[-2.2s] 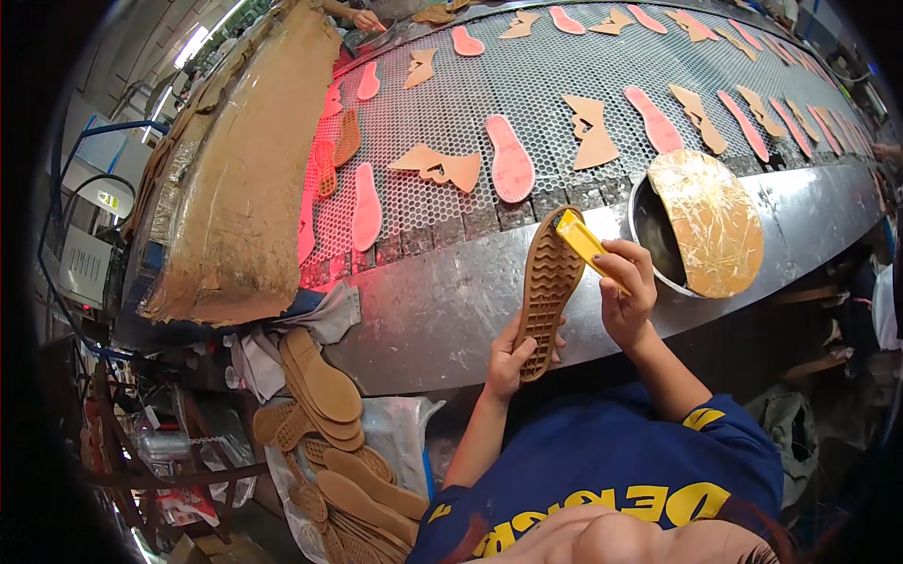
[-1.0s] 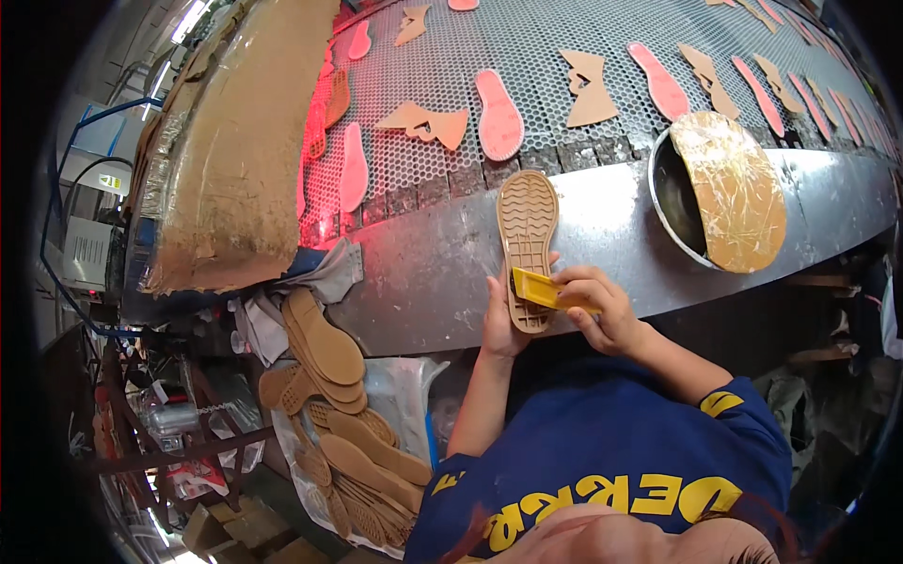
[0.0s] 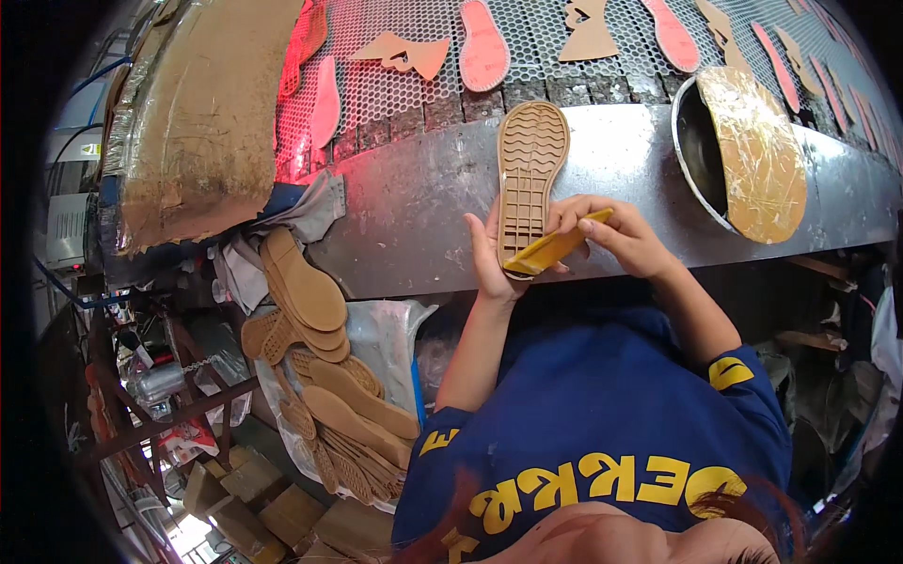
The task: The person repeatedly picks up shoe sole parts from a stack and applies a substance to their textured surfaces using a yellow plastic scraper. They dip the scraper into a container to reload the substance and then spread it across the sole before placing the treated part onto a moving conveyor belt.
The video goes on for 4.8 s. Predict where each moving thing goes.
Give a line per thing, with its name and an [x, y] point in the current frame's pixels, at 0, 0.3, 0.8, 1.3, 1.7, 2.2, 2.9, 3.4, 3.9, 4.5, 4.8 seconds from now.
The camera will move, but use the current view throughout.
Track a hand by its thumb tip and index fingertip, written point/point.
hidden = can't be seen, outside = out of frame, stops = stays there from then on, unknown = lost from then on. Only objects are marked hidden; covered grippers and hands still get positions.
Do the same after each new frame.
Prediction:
yellow plastic scraper: [553, 245] [610, 181] [708, 159] [713, 164] [719, 161] [616, 205] [599, 220] [582, 243] [513, 277] [515, 288] [507, 297]
brown rubber shoe sole: [528, 190] [522, 186] [496, 229] [516, 231] [525, 244] [526, 246] [536, 244] [546, 245] [542, 248] [554, 248] [554, 248]
left hand: [462, 214]/[524, 185] [482, 207]/[529, 186] [543, 240]/[503, 189] [564, 241]/[533, 194] [577, 243]/[542, 199] [583, 245]/[559, 203] [592, 240]/[575, 196] [600, 237]/[570, 201] [596, 237]/[568, 195] [606, 236]/[587, 196] [600, 229]/[585, 196]
right hand: [581, 225]/[563, 232] [658, 177]/[638, 170] [726, 167]/[722, 156] [733, 167]/[728, 159] [750, 179]/[745, 165] [622, 232]/[631, 214] [602, 259]/[616, 234] [588, 291]/[603, 257] [520, 340]/[530, 306] [528, 348]/[540, 311] [526, 361]/[535, 323]

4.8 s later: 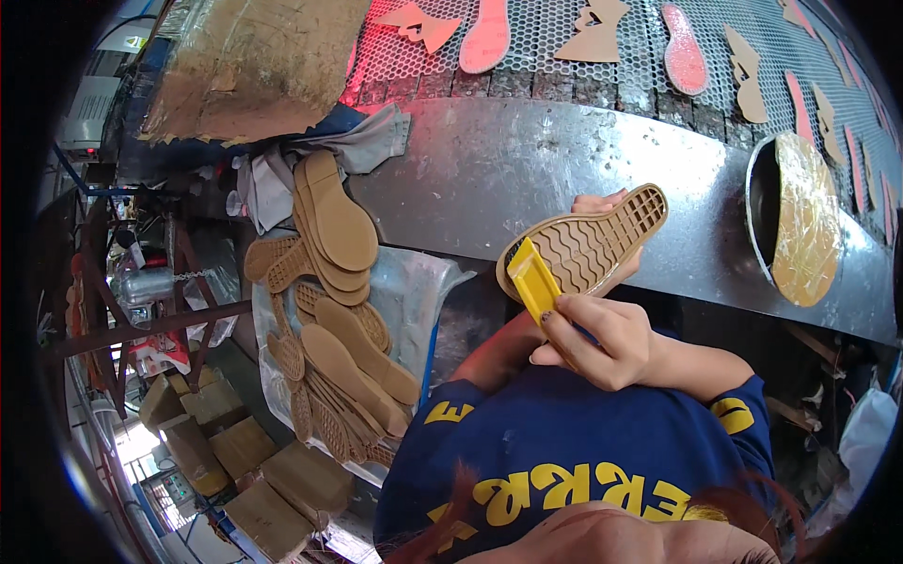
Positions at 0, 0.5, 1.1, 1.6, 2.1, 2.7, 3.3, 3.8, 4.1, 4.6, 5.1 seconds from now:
yellow plastic scraper: [535, 283] [530, 290] [559, 306] [715, 215] [668, 206] [676, 207] [664, 175] [648, 192] [662, 180] [600, 255] [574, 273]
brown rubber shoe sole: [586, 247] [586, 248] [584, 247] [553, 225] [552, 227] [556, 226] [568, 198] [562, 231] [572, 239] [565, 228] [572, 225]
left hand: [634, 242]/[632, 206] [635, 249]/[642, 212] [630, 248]/[629, 206] [616, 241]/[594, 192] [618, 241]/[596, 193] [621, 241]/[597, 194] [541, 175]/[622, 178] [541, 221]/[605, 220] [555, 231]/[615, 233] [542, 202]/[608, 208] [540, 195]/[607, 198]
right hand: [536, 353]/[556, 318] [540, 358]/[552, 326] [583, 370]/[592, 338] [715, 245]/[732, 245] [677, 239]/[682, 230] [693, 240]/[697, 231] [680, 202]/[691, 191] [668, 229]/[669, 213] [685, 218]/[688, 206] [635, 277]/[628, 272] [625, 290]/[611, 277]

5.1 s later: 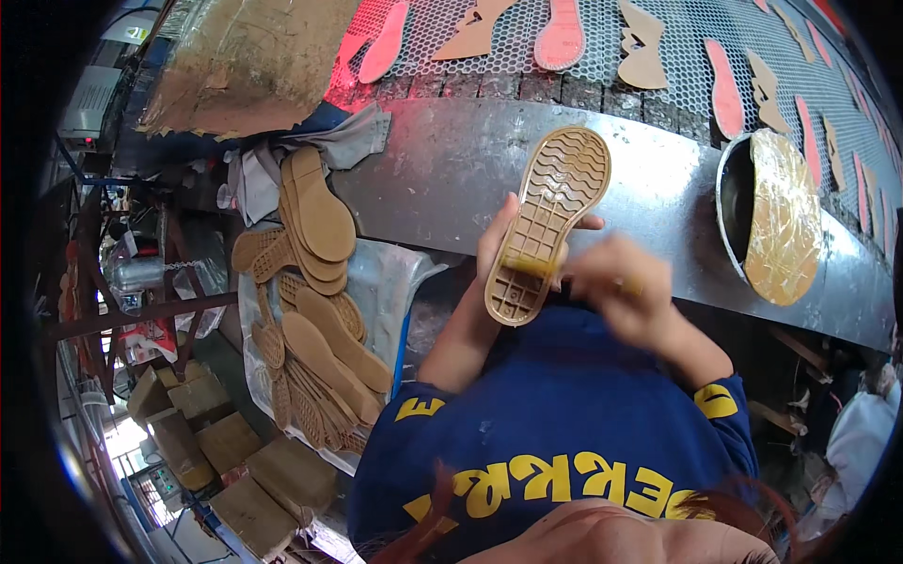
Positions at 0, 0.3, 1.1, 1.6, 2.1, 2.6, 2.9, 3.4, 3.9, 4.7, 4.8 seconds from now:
yellow plastic scraper: [533, 265] [533, 280] [626, 172] [618, 178] [617, 188] [620, 190] [621, 187] [624, 186] [627, 183] [760, 220] [754, 222]
brown rubber shoe sole: [545, 223] [546, 223] [523, 209] outside stops
brown rubber shoe sole: [320, 207] [320, 207] [320, 207] [320, 207] [320, 207] [349, 174] [383, 165] [417, 218] [460, 169] [555, 136] [583, 145]
left hand: [506, 190]/[574, 193] [512, 181]/[585, 191] [498, 183]/[555, 183] outside [354, 175]/[306, 162] [356, 173]/[323, 161] [346, 180]/[323, 171] [368, 205]/[312, 173] [496, 197]/[454, 168] [517, 196]/[543, 163] [523, 185]/[569, 168]
right hand: [587, 284]/[570, 269] [581, 298]/[563, 289] [646, 179]/[643, 164] [625, 185]/[627, 174] [609, 193]/[609, 178] [616, 193]/[620, 177] [620, 188]/[624, 172] [628, 187]/[631, 171] [630, 184]/[633, 171] [759, 233]/[768, 227] [756, 231]/[765, 225]

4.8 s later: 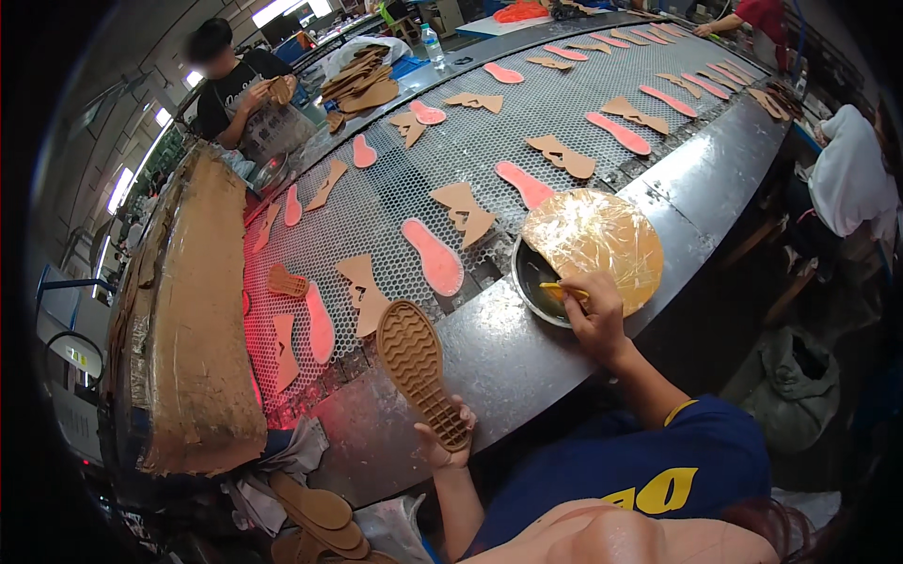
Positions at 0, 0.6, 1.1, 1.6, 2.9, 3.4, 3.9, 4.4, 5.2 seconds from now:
yellow plastic scraper: [562, 292] [558, 292] [557, 297] [561, 293] [573, 287] [576, 283] [560, 290] [566, 287] [478, 317]
brown rubber shoe sole: [422, 374] [414, 378] [417, 378] [423, 373] [425, 372] [416, 373] [420, 368] [455, 368] [471, 368]
left hand: [412, 427]/[433, 391] [415, 418]/[433, 393] [419, 417]/[436, 391] [422, 404]/[441, 381] [429, 398]/[447, 373] [417, 414]/[437, 388] [418, 412]/[437, 386] [440, 413]/[474, 388] [456, 404]/[496, 376]
right hand: [571, 293]/[568, 285] [566, 293]/[564, 285] [564, 295]/[562, 288] [571, 287]/[566, 280] [587, 284]/[582, 272] [589, 281]/[589, 270] [575, 287]/[574, 276] [586, 279]/[588, 272] [499, 349]/[499, 327]

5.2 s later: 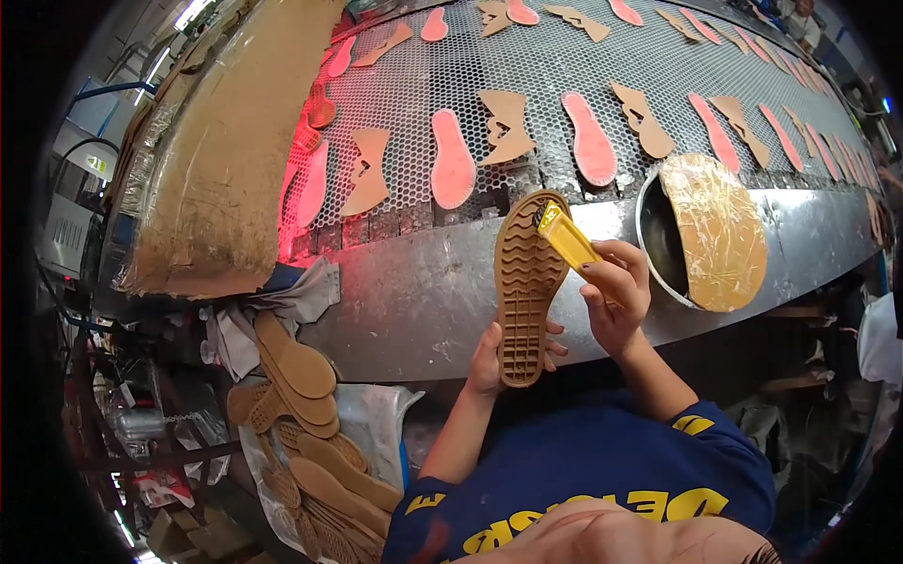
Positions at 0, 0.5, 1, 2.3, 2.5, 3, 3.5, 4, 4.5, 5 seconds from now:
yellow plastic scraper: [569, 240] [578, 237] [582, 247] [570, 349] [571, 348] [625, 284] [706, 261] [683, 268] [592, 314] [601, 298]
brown rubber shoe sole: [526, 289] [541, 287] [557, 287] [549, 283] [549, 282] [546, 284] [519, 328] [522, 345] stops
left hand: [490, 319]/[542, 306] [493, 321]/[555, 307] [505, 321]/[567, 304] [488, 300]/[554, 282] [488, 299]/[553, 283] [496, 294]/[557, 284] [572, 327]/[528, 281] [580, 334]/[544, 304] [587, 333]/[554, 301] [578, 329]/[546, 300]
right hand: [574, 288]/[586, 264] [581, 281]/[590, 264] [591, 288]/[605, 268] [589, 372]/[596, 353] [594, 362]/[598, 347] [662, 285]/[660, 273] [721, 258]/[718, 247] [722, 293]/[712, 273] [600, 351]/[607, 324] [610, 322]/[617, 306]

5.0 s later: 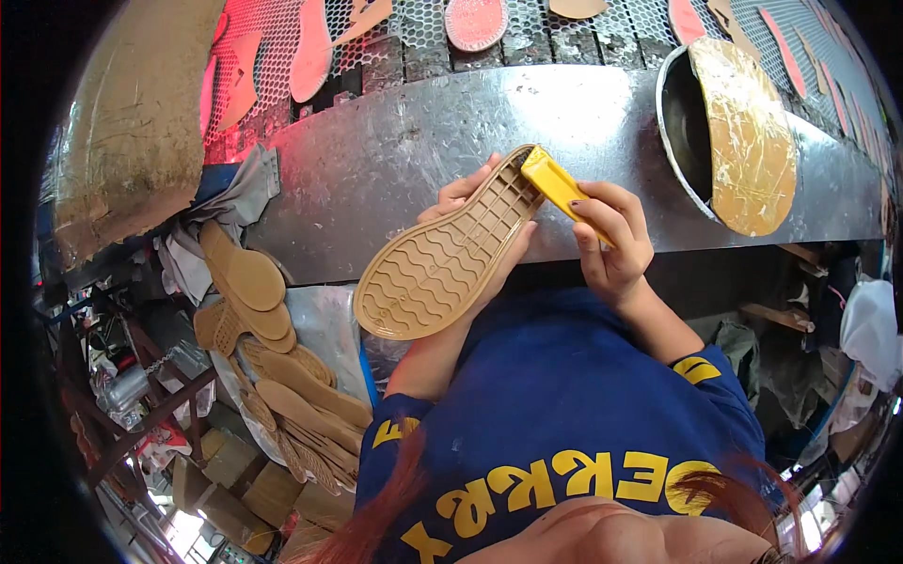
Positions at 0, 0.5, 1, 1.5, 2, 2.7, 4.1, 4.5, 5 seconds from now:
yellow plastic scraper: [559, 188] [523, 224] [478, 267] [433, 291] [408, 317] [450, 310] [537, 188] [539, 208] [560, 118]
brown rubber shoe sole: [451, 247] [458, 248] [459, 252] [463, 247] [466, 244] [464, 243] [479, 208] [489, 208] [501, 205]
left hand: [528, 224]/[479, 187] [530, 232]/[490, 187] [537, 225]/[479, 189] [542, 225]/[489, 182] [542, 219]/[491, 185] [536, 217]/[490, 183] [441, 192]/[509, 192] [441, 176]/[516, 187] [462, 162]/[532, 175]
right hand: [568, 221]/[579, 201] [527, 272]/[542, 240] [484, 330]/[499, 295] [435, 363]/[445, 319] [430, 391]/[433, 344] [495, 357]/[489, 334] [514, 187]/[514, 172] [519, 205]/[513, 191] [543, 121]/[536, 105]

